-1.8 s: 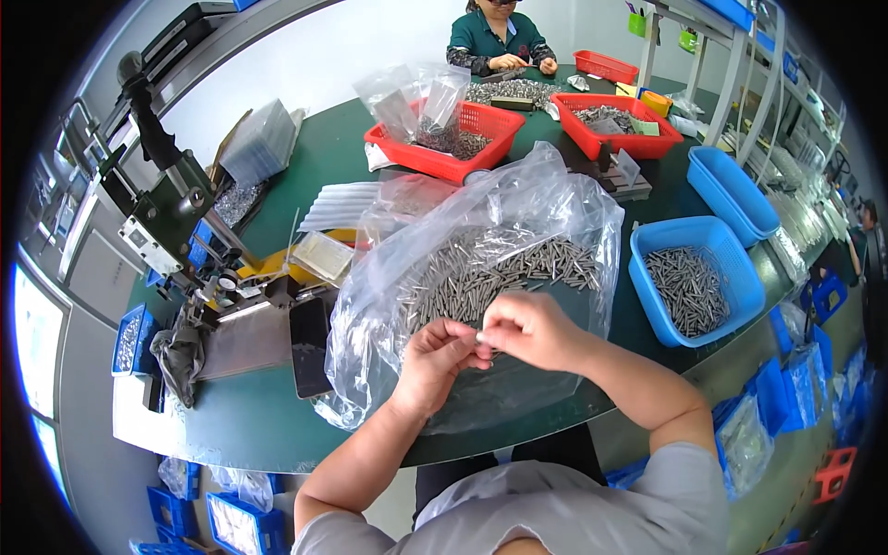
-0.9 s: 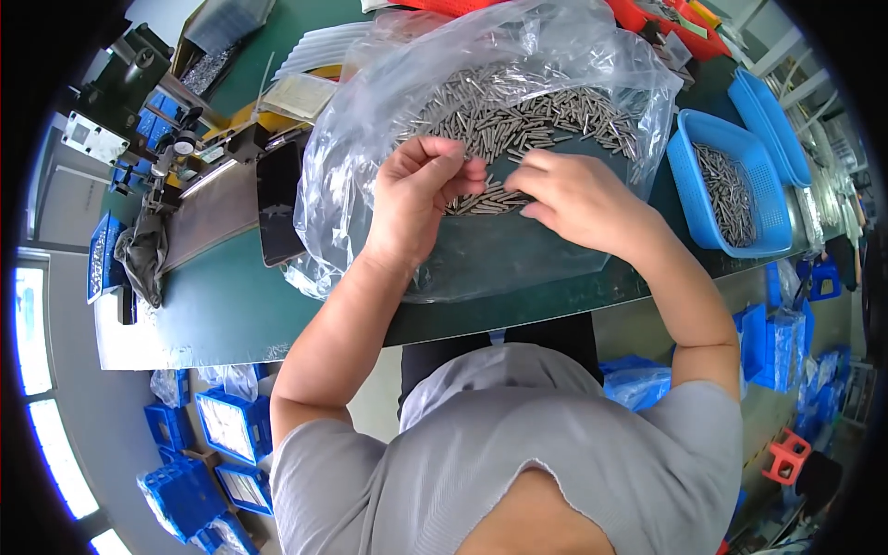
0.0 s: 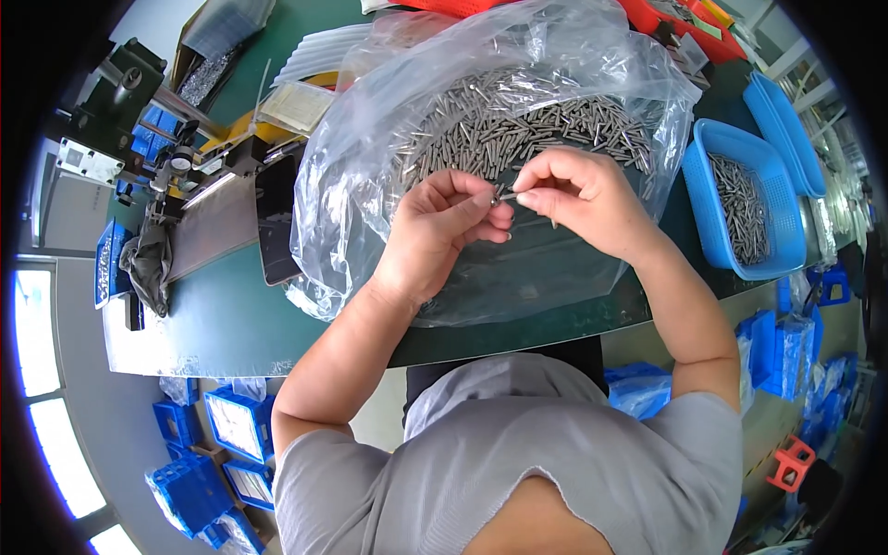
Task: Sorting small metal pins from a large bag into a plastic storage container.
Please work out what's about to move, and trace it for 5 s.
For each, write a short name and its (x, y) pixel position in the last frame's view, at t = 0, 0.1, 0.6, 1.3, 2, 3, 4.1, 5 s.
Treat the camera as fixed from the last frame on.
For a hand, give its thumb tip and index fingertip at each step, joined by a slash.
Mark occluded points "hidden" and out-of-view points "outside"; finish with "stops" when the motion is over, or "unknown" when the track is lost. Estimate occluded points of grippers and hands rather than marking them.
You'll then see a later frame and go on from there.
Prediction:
small metal pin: (506, 197) (506, 201) (508, 217) hidden hidden hidden hidden hidden
left hand: (483, 193)/(490, 191) (487, 195)/(493, 194) (495, 208)/(500, 207) (466, 184)/(475, 184) (491, 201)/(499, 200) (467, 182)/(476, 182) (459, 177)/(466, 179) (480, 192)/(485, 190)
right hand: (531, 195)/(528, 186) (529, 199)/(526, 191) (516, 217)/(523, 210) (543, 201)/(548, 184) (525, 201)/(533, 199) (516, 196)/(523, 186) (566, 129)/(550, 132) (529, 180)/(529, 181)

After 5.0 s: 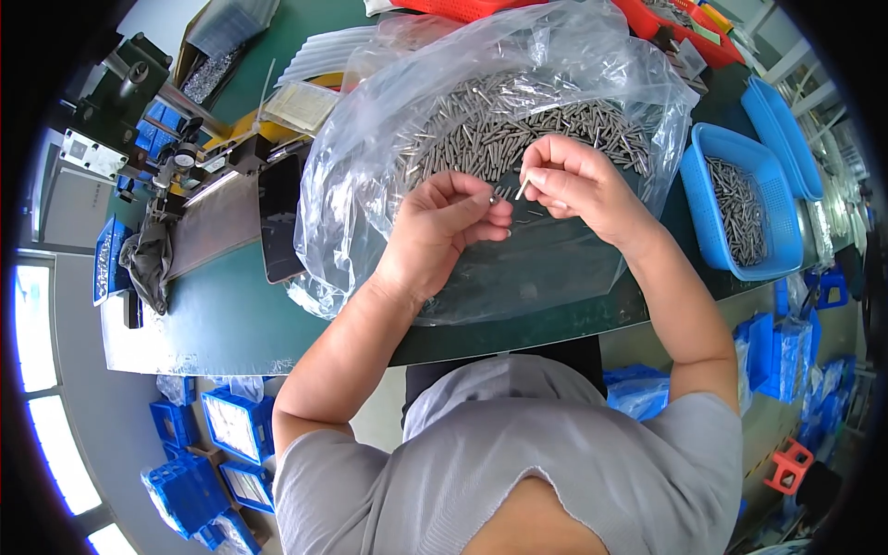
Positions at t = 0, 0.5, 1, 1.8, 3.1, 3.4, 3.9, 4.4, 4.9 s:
small metal pin: (522, 189) (505, 200) hidden hidden hidden hidden hidden hidden hidden
left hand: (484, 191)/(488, 190) (491, 198)/(497, 197) (458, 177)/(467, 175) (487, 191)/(491, 191) (455, 173)/(461, 173) (459, 175)/(464, 173) (488, 191)/(493, 192) (488, 195)/(494, 193) (492, 197)/(498, 201)
right hand: (531, 181)/(531, 182) (520, 194)/(515, 193) (557, 143)/(543, 144) (530, 171)/(525, 176) (510, 207)/(505, 196) (513, 218)/(514, 205) (523, 174)/(517, 178) (513, 192)/(513, 193) (517, 192)/(517, 192)

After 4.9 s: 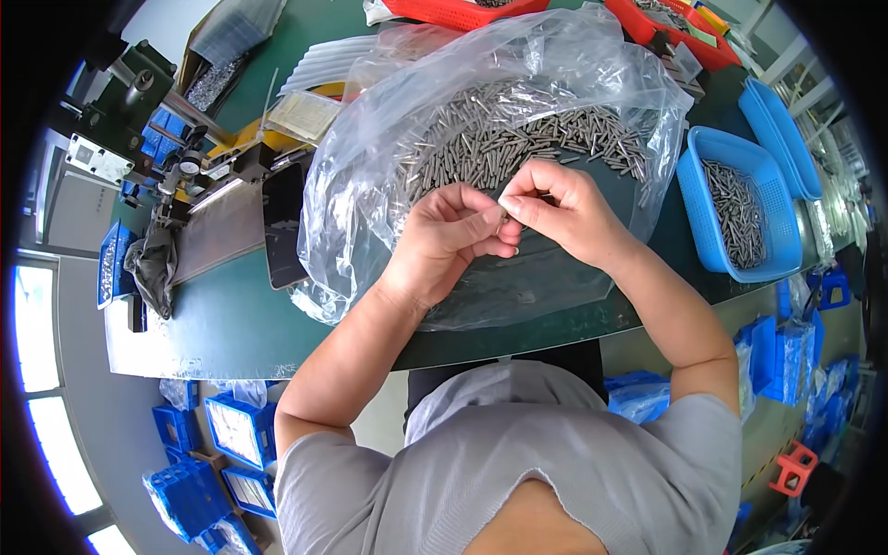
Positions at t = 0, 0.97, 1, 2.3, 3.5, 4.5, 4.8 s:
small metal pin: (504, 212) (489, 204) (487, 205) hidden hidden hidden hidden
small metal pin: hidden hidden hidden hidden (504, 195) (548, 142) hidden
left hand: (490, 205)/(496, 209) (477, 200)/(481, 207) (475, 199)/(481, 206) (437, 168)/(452, 168) (477, 194)/(492, 191) (461, 186)/(473, 185) (448, 178)/(460, 177)
right hand: (514, 200)/(514, 200) (500, 209)/(505, 212) (500, 207)/(503, 210) (504, 240)/(492, 233) (526, 195)/(523, 188) (550, 129)/(536, 129) (515, 196)/(516, 185)

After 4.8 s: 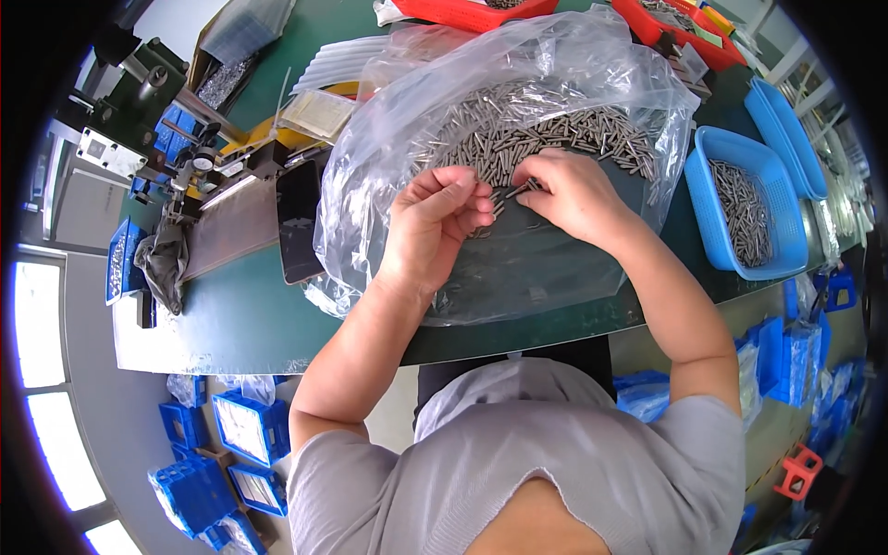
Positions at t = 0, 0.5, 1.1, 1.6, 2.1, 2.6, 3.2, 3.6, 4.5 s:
small metal pin: (519, 189) (501, 193) (497, 203) hidden hidden hidden hidden hidden hidden
left hand: (460, 177)/(472, 175) (482, 188)/(496, 186) (489, 193)/(502, 198) (448, 170)/(456, 168) (460, 175)/(467, 175) (481, 190)/(494, 189) (483, 188)/(494, 191) (469, 182)/(477, 182) (490, 192)/(502, 193)
right hand: (525, 195)/(526, 184) (521, 192)/(525, 188) (505, 199)/(511, 198) (513, 190)/(507, 187) (507, 223)/(509, 210) (525, 167)/(517, 173) (526, 165)/(521, 171) (560, 172)/(558, 168) (522, 176)/(520, 177)

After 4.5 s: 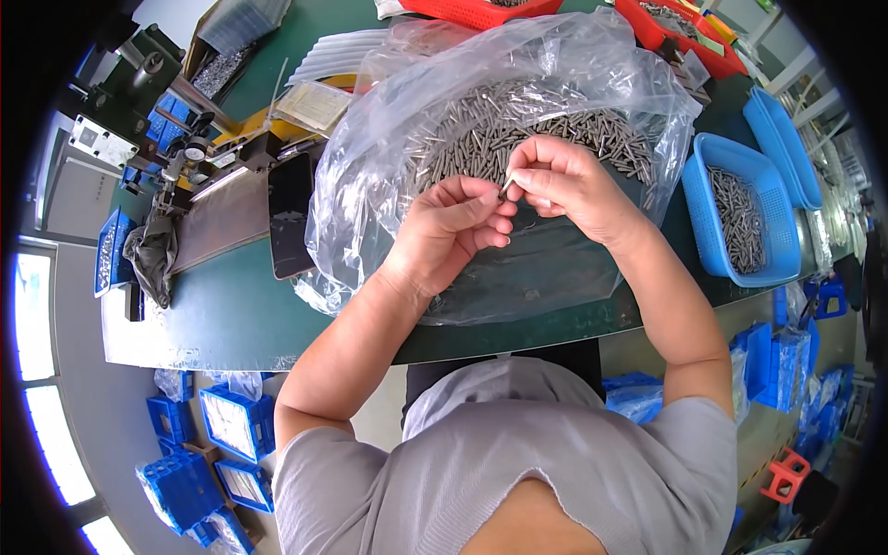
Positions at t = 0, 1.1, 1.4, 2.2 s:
right hand: (520, 175)/(517, 177) (522, 187)/(533, 175) (530, 198)/(530, 193) (520, 174)/(514, 178)

